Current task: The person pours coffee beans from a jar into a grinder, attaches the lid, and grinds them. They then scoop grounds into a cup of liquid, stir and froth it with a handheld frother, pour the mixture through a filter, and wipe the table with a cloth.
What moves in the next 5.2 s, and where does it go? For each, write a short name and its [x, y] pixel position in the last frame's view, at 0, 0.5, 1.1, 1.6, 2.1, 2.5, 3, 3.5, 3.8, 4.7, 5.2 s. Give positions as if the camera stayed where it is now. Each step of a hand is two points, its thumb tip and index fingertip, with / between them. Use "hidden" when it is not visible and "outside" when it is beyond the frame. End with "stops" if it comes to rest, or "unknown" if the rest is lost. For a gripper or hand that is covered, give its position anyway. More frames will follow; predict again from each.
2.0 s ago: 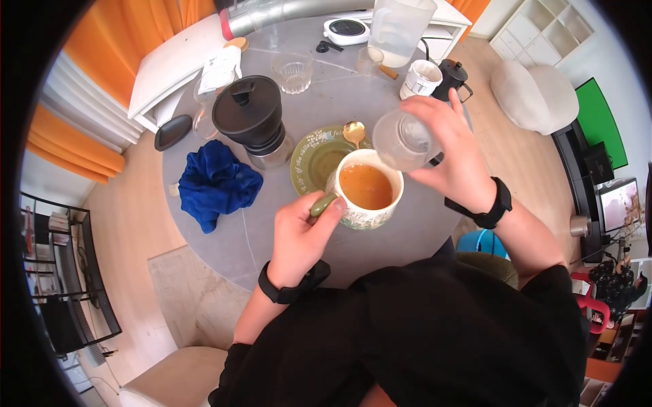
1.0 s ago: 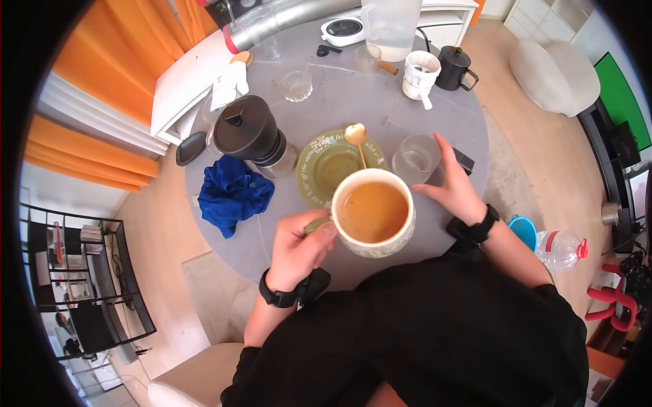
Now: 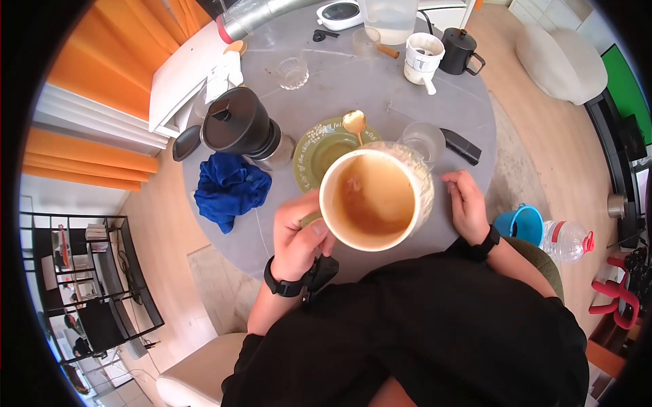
cream floral mug with green handle: [374, 197] [396, 210] [388, 209] [351, 191] [382, 205] [361, 202] [354, 203] [336, 201] [324, 198] [322, 183] [311, 171]
black handheld milk frother: [459, 146] [459, 146] [459, 146] [459, 146] [459, 146] [459, 146] [459, 146] [459, 146] [459, 146] [451, 163] [526, 105]
left hand: [325, 224]/[347, 217] [348, 222]/[344, 244] [343, 221]/[330, 241] [318, 219]/[305, 239] [336, 217]/[320, 232] [316, 211]/[299, 231] [313, 216]/[299, 236] [299, 211]/[292, 236] [289, 209]/[282, 238] [290, 201]/[290, 228] [278, 191]/[281, 220]
right hand: [452, 185]/[446, 181] [449, 185]/[443, 180] [447, 184]/[441, 180] [454, 159]/[446, 157] [452, 161]/[445, 157] [451, 161]/[445, 157] [450, 157]/[448, 160] [451, 155]/[464, 179] [459, 128]/[472, 141] [442, 164]/[460, 147] [511, 134]/[515, 106]

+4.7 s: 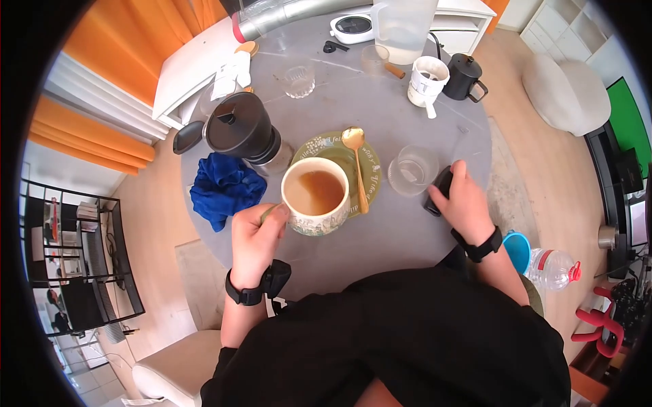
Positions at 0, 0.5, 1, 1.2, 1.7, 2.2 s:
cream floral mug with green handle: [316, 195] [307, 183] [320, 123] [329, 102] [345, 104] [346, 105]
black handheld milk frother: [440, 189] [509, 146] outside outside outside outside
left hand: [284, 209]/[281, 235] [273, 198]/[273, 226] [281, 143]/[283, 161] [293, 121]/[292, 138] [309, 124]/[305, 139] [318, 127]/[315, 128]
right hand: [434, 187]/[453, 172] [503, 165]/[510, 138] [479, 49]/outside [454, 18]/outside [418, 6]/outside [393, 18]/outside

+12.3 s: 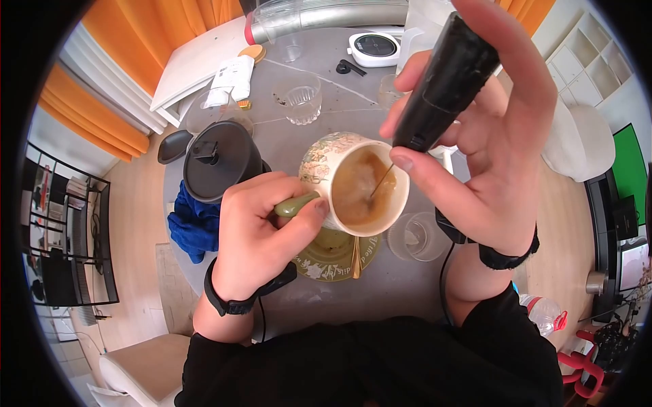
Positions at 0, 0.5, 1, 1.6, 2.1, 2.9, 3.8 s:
cream floral mug with green handle: [356, 183] [353, 186] [346, 198] [365, 216] [361, 198] [347, 185] [396, 190]
black handheld milk frother: hidden [487, 77] [560, 170] [538, 217] [464, 216] [459, 229] [459, 229]
white coffee filter cup with grounds: hidden hidden [463, 127] [463, 127] [463, 127] [467, 131] [462, 241]
left hand: [316, 209]/[312, 206] [311, 211]/[307, 209] [301, 211]/[290, 235] [315, 214]/[298, 249] [305, 196]/[301, 230] [269, 187]/[279, 220] [346, 236]/[343, 247]

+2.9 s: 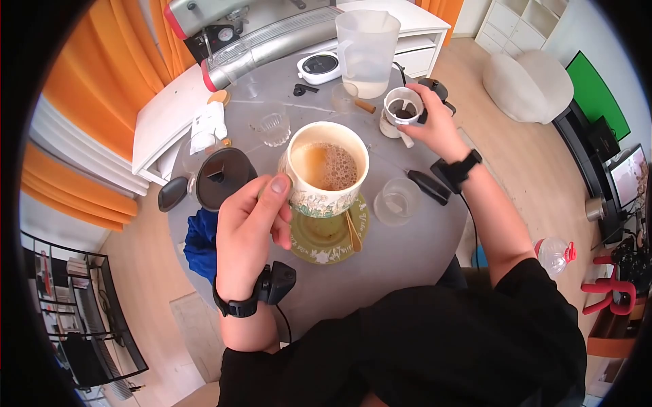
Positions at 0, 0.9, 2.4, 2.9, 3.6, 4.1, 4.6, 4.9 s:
cream floral mug with green handle: [325, 168] [360, 162] [366, 159] [302, 228] [312, 221] stops
white coffee filter cup with grounds: [402, 108] [421, 184] [429, 187] [416, 196] [405, 197] [408, 195] stops
left hand: [275, 178]/[285, 203] [333, 197]/[334, 210] [357, 207]/[347, 202] [281, 251]/[294, 275] [294, 240]/[306, 256] [295, 245]/[296, 249] [260, 249]/[267, 268] [248, 257]/[253, 259]
right hand: [401, 126]/[406, 89] [406, 218]/[408, 166] [407, 217]/[411, 165] [410, 216]/[407, 157] [413, 213]/[404, 158] [412, 214]/[401, 160] stops

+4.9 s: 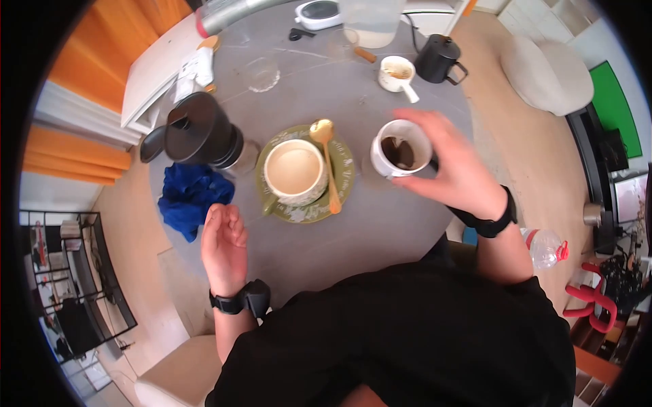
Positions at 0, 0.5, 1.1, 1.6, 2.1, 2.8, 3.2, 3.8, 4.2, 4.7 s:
left hand: [215, 213]/[222, 215] [227, 230]/[209, 208] [195, 225]/[196, 197] [201, 225]/[204, 188] [227, 240]/[207, 233] [223, 233]/[213, 231] [231, 234]/[219, 229] [237, 233]/[221, 228] [227, 235]/[216, 222] [228, 238]/[220, 222]

